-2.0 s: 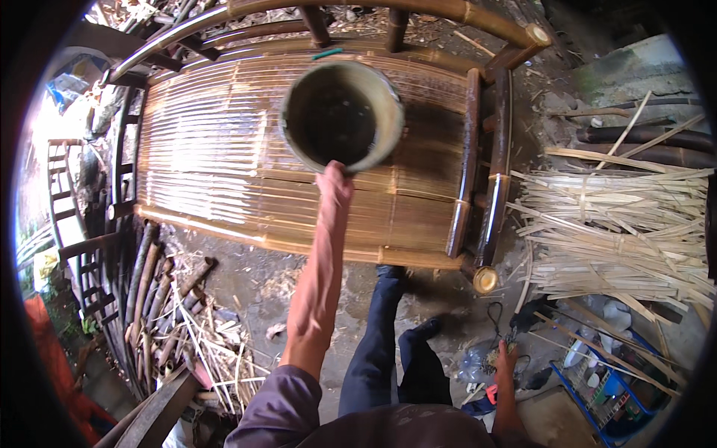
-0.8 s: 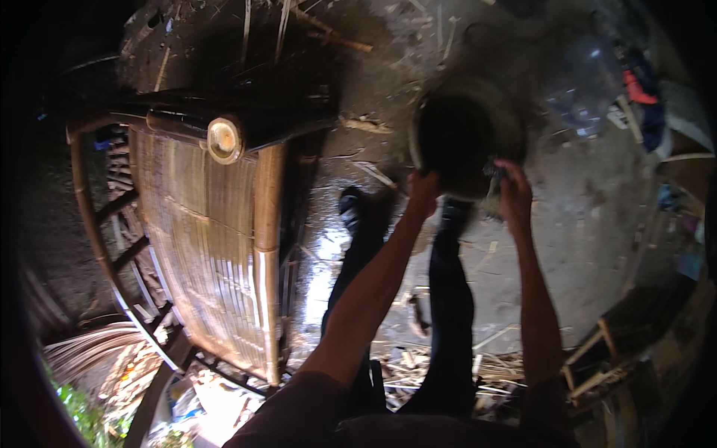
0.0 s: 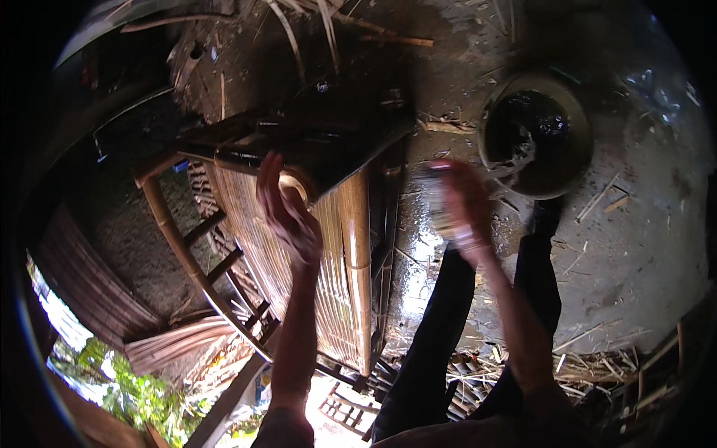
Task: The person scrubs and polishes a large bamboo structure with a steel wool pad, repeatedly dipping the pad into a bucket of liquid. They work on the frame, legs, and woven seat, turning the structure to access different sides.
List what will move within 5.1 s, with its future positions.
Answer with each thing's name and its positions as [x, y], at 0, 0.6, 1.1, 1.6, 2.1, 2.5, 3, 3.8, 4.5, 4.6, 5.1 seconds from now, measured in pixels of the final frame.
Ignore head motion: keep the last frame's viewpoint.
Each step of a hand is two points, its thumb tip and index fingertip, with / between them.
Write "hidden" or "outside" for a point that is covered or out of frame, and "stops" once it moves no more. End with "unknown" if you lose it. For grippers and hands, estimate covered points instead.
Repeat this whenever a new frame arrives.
steel wool scrubbing pad: [441, 202] [338, 152] [353, 132] [400, 120] [322, 162] [334, 146] [329, 144] [322, 150] [348, 212] [359, 192] [322, 138]
left hand: [285, 187]/[270, 157] [296, 177]/[297, 126] [289, 176]/[277, 136] [295, 193]/[279, 139] [253, 182]/[263, 142] [267, 175]/[261, 148] [266, 181]/[254, 154] [262, 177]/[257, 158] [294, 153]/[301, 129] [292, 151]/[296, 126] [312, 142]/[291, 115]
right hand: [441, 182]/[433, 163] [348, 153]/[344, 151] [348, 132]/[344, 133] [402, 119]/[394, 117] [323, 142]/[318, 140] [325, 151]/[334, 159] [315, 144]/[326, 145] [314, 147]/[328, 150] [381, 178]/[374, 168] [379, 172]/[377, 167] [334, 124]/[334, 128]

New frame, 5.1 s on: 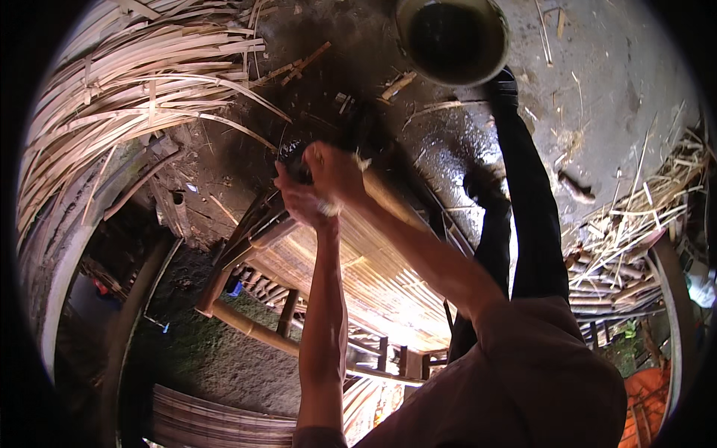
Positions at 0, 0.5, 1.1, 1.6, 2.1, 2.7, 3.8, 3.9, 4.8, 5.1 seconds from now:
steel wool scrubbing pad: [314, 166] [359, 121] [373, 121] [422, 72] [420, 88] [313, 179] [460, 47] [474, 44] [393, 282] [361, 276]
left hand: [306, 170]/[279, 166] [308, 191]/[270, 172] [302, 195]/[261, 180] [312, 207]/[280, 174] [290, 184]/[285, 168] [296, 174]/[294, 159] [318, 163]/[310, 167] [300, 162]/[301, 160] [425, 301]/[425, 306] [424, 302]/[424, 308]
right hand: [313, 149]/[316, 153] [348, 116]/[350, 116] [377, 124]/[377, 121] [418, 56]/[425, 49] [426, 67]/[413, 75] [312, 183]/[309, 176] [447, 26]/[445, 44] [457, 12]/[452, 32] [403, 282]/[394, 286] [366, 280]/[360, 275]

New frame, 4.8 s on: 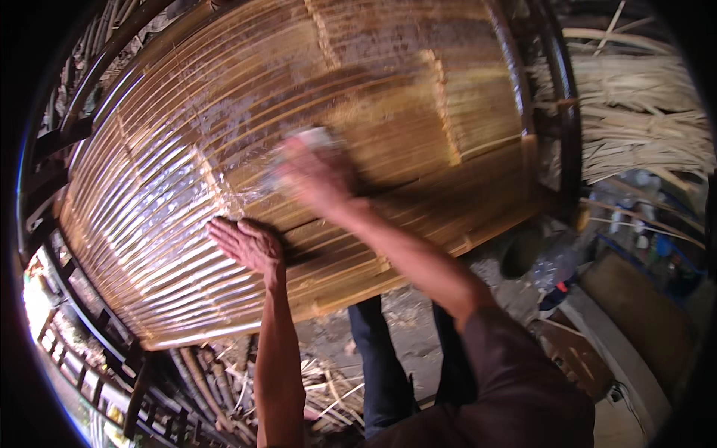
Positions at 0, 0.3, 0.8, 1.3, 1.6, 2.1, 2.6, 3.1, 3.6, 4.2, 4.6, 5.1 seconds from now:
steel wool scrubbing pad: [303, 157] [348, 103] [501, 130] [485, 27] outside outside outside outside outside outside outside [228, 10]
left hand: [241, 220]/[213, 218] [246, 221]/[217, 219] [236, 217]/[208, 224] [294, 110]/[255, 111] [299, 114]/[259, 115] [300, 117]/[258, 117] [306, 111]/[261, 114] [309, 105]/[266, 100] [190, 164]/[163, 165] [188, 158]/[159, 161] stops
right hand: [302, 179]/[290, 159] [338, 110]/[344, 98] [502, 133]/[514, 127] [477, 24]/[485, 15] outside outside outside outside outside outside [244, 16]/[242, 3] [233, 10]/[232, 5]

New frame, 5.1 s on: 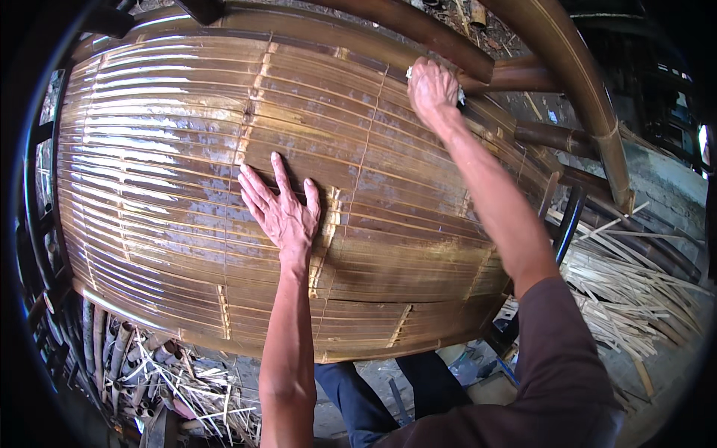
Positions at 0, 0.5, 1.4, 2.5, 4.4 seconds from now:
steel wool scrubbing pad: [426, 81] [427, 67] [429, 66] [271, 36] [502, 215]
right hand: [430, 88]/[432, 81] [413, 51]/[415, 54] [414, 52]/[420, 45] [270, 48]/[270, 42] [481, 212]/[494, 209]

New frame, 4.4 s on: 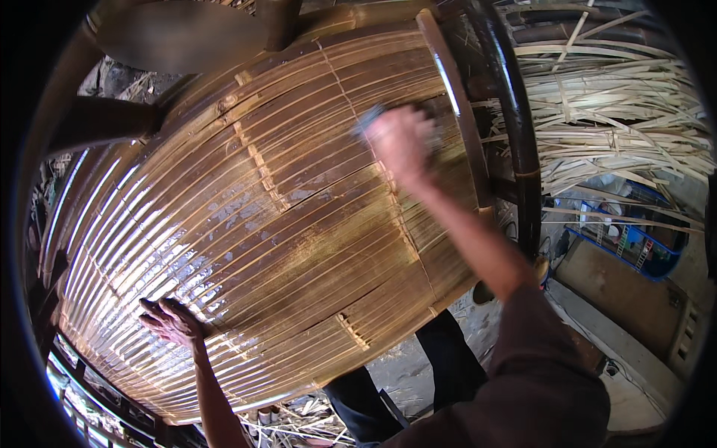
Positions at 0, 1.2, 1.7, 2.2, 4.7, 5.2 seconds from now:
round grey-green bucket: hidden hidden hidden [410, 358] [491, 290] [423, 301]
steel wool scrubbing pad: [390, 125] [156, 252] [160, 268] [266, 253] [461, 293] [387, 313]
left hand: [163, 299]/[144, 298] [194, 333]/[170, 331] [195, 332]/[170, 329] [190, 337]/[165, 335] [268, 359]/[256, 358] [276, 360]/[249, 357]
right hand: [357, 147]/[371, 128] [154, 269]/[141, 262] [153, 275]/[147, 267] [254, 258]/[255, 244] [467, 286]/[460, 282] [373, 315]/[375, 306]

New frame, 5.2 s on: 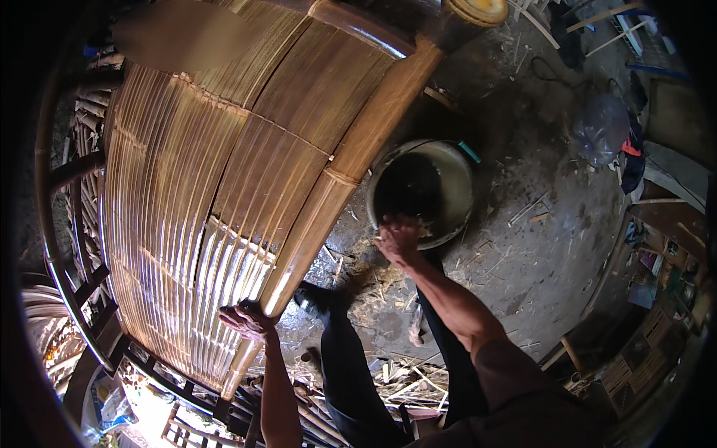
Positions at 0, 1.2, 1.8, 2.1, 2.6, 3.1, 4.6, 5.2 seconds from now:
steel wool scrubbing pad: [394, 230] [193, 209] [138, 230] [132, 268] [123, 262] [120, 280] [113, 271] [111, 263]
left hand: [246, 304]/[222, 303] [176, 325]/[167, 326] [191, 330]/[184, 330] [196, 330]/[190, 329] [195, 329]/[186, 329] [173, 333]/[169, 339] stops
right hand: [370, 236]/[377, 225] [182, 214]/[182, 199] [135, 233]/[130, 223] [138, 276]/[130, 270] [129, 265]/[121, 264] [123, 284]/[116, 279] [116, 272]/[116, 270] [110, 263]/[111, 263]

